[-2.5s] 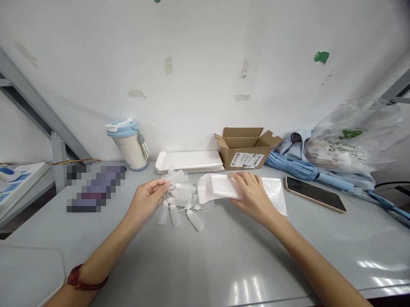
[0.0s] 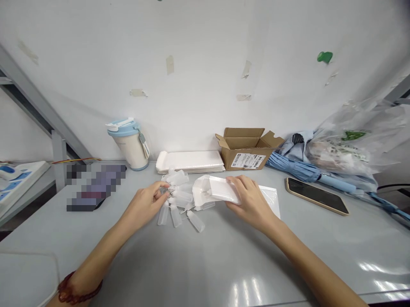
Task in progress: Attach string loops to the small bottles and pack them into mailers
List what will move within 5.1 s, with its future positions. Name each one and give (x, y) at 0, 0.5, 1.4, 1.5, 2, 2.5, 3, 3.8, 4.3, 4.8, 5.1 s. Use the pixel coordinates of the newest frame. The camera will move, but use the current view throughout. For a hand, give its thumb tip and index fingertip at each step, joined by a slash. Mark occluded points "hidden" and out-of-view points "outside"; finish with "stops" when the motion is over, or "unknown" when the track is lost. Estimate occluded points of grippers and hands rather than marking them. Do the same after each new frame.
white bubble mailer: (236, 194) (236, 194) (237, 194) (237, 194) (235, 200) (231, 207) (234, 195) (235, 196) (235, 196) (234, 198) (234, 200)
small translucent bottle with loop: (183, 189) (182, 189) (182, 185) (182, 183) (199, 200) hidden hidden hidden hidden hidden hidden
small translucent bottle with loop: hidden hidden hidden hidden hidden hidden hidden (182, 195) (181, 196) (183, 195) (198, 203)
left hand: (170, 193)/(170, 191) (170, 193)/(171, 194) (167, 186)/(166, 189) (165, 185)/(164, 187) (186, 206)/(192, 206) (191, 210)/(195, 214) (160, 190)/(161, 191) (163, 193)/(163, 198) (167, 197)/(162, 204) (174, 193)/(168, 203) (188, 205)/(190, 212)
right hand: (231, 198)/(226, 182) (232, 199)/(224, 183) (231, 200)/(225, 184) (231, 199)/(225, 184) (226, 206)/(219, 189) (221, 213)/(212, 197) (229, 202)/(223, 185) (230, 202)/(223, 184) (230, 201)/(222, 184) (229, 204)/(221, 187) (229, 206)/(219, 189)

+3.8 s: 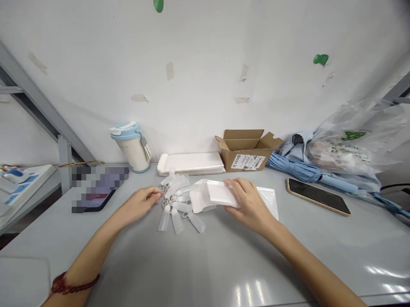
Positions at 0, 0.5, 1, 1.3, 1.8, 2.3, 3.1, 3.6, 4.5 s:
white bubble mailer: (234, 197) (234, 197) (234, 199) (234, 201) (230, 206) (227, 207) (223, 214) (213, 206) (217, 210)
small translucent bottle with loop: (183, 197) (182, 198) (184, 197) (198, 204) (196, 208) (195, 212) hidden hidden hidden
left hand: (164, 195)/(164, 200) (168, 198)/(163, 206) (175, 195)/(169, 205) (189, 206)/(190, 213) (191, 205)/(185, 210) (193, 209)/(193, 213) (200, 228)/(199, 221) (196, 212)/(197, 206) (198, 209)/(200, 209)
right hand: (230, 203)/(223, 185) (230, 202)/(222, 185) (229, 205)/(221, 188) (229, 207)/(219, 190) (225, 214)/(214, 197) (223, 214)/(214, 196) (217, 219)/(209, 200) (219, 211)/(203, 199) (215, 212)/(203, 203)

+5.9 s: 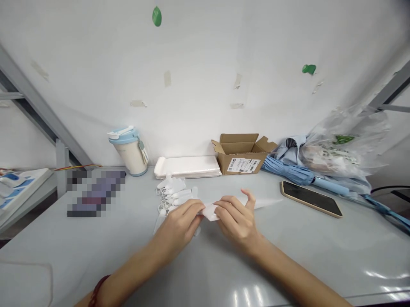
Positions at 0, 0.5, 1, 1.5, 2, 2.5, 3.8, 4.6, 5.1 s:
white bubble mailer: (238, 207) (245, 196) (248, 192) (241, 186) stops
white bubble mailer: (188, 165) (188, 165) (188, 165) (188, 165) (187, 165) (184, 157) (195, 180) (216, 193) (232, 213)
left hand: (200, 214)/(209, 213) (214, 194)/(214, 196) (212, 195)/(208, 184) (196, 173)/(198, 173) (193, 168)/(193, 173) (193, 165)/(194, 166) (192, 196)/(196, 185) (185, 190)/(184, 175) (202, 205)/(203, 206)
right hand: (220, 207)/(219, 216) (217, 200)/(221, 186) (225, 202)/(218, 193) (234, 205)/(214, 189) (219, 198)/(212, 186) (217, 199)/(212, 188) (227, 199)/(212, 184) (221, 207)/(207, 187) (209, 227)/(201, 193)

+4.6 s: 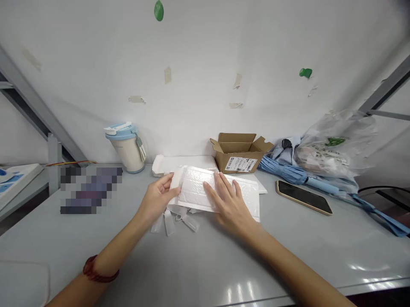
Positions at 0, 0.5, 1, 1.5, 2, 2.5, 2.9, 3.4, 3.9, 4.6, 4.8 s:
white bubble mailer: (215, 191) (229, 210) (228, 206) (237, 204) (237, 204) (232, 209) (232, 210) (235, 208) (221, 202) (223, 197) (226, 195)
small translucent bottle with loop: hidden hidden hidden (167, 180) (182, 175) (181, 184) (189, 186) hidden hidden hidden hidden
left hand: (183, 187)/(182, 172) (201, 202)/(201, 203) (194, 193)/(192, 196) (172, 180)/(175, 174) (178, 178)/(180, 163) (182, 183)/(184, 172) (190, 186)/(185, 179) (189, 189)/(190, 185) (194, 196)/(191, 194) (167, 174)/(165, 177) (164, 182)/(164, 175)
right hand: (219, 205)/(205, 184) (206, 224)/(200, 191) (212, 213)/(202, 193) (214, 202)/(213, 182) (214, 203)/(212, 183) (208, 210)/(207, 190) (207, 213)/(206, 191) (211, 208)/(210, 190) (214, 216)/(210, 184) (219, 204)/(214, 183) (220, 201)/(217, 181)

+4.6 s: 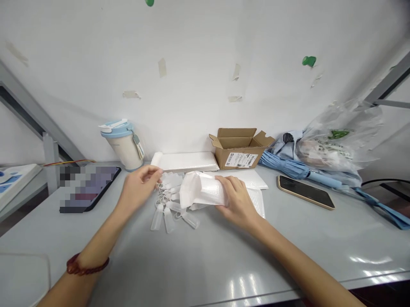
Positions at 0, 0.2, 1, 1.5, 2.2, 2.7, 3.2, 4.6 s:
white bubble mailer: (223, 194) (226, 191) (226, 194) (224, 194) (231, 186) (228, 189) (225, 193) (221, 202)
small translucent bottle with loop: (170, 177) (168, 177) (192, 181) hidden hidden hidden hidden hidden
small translucent bottle with loop: hidden hidden hidden hidden (179, 208) (163, 173) (188, 182) hidden
left hand: (166, 171)/(164, 175) (163, 180)/(163, 172) (187, 184)/(185, 180) (185, 184)/(197, 185) (181, 212)/(189, 206) (162, 176)/(155, 168) (184, 187)/(179, 184) (200, 204)/(198, 201)
right hand: (219, 201)/(214, 179) (221, 198)/(217, 178) (220, 202)/(214, 181) (218, 204)/(213, 183) (224, 191)/(222, 175) (222, 195)/(218, 177) (220, 201)/(214, 182) (215, 206)/(207, 188)

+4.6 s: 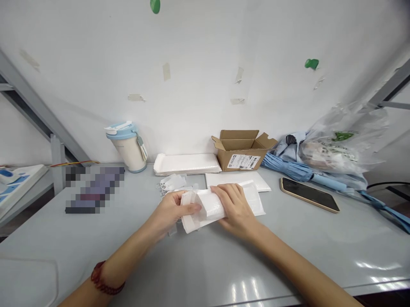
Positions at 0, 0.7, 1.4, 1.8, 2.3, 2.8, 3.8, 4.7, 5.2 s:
white bubble mailer: (224, 204) (218, 206) (225, 200) (234, 199) (248, 209) (250, 211) (252, 210) (251, 210) (250, 215)
left hand: (202, 206)/(200, 203) (205, 211)/(204, 203) (196, 190)/(201, 190) (198, 198)/(200, 197) (209, 208)/(214, 213) (224, 231)/(215, 198) (219, 240)/(235, 234) (217, 223)/(223, 225) (216, 218)/(211, 210)
right hand: (217, 207)/(209, 189) (218, 214)/(205, 189) (216, 206)/(201, 197) (215, 205)/(203, 198) (222, 203)/(219, 210) (215, 206)/(217, 207) (218, 200)/(210, 199) (221, 196)/(218, 193) (218, 199)/(216, 196)

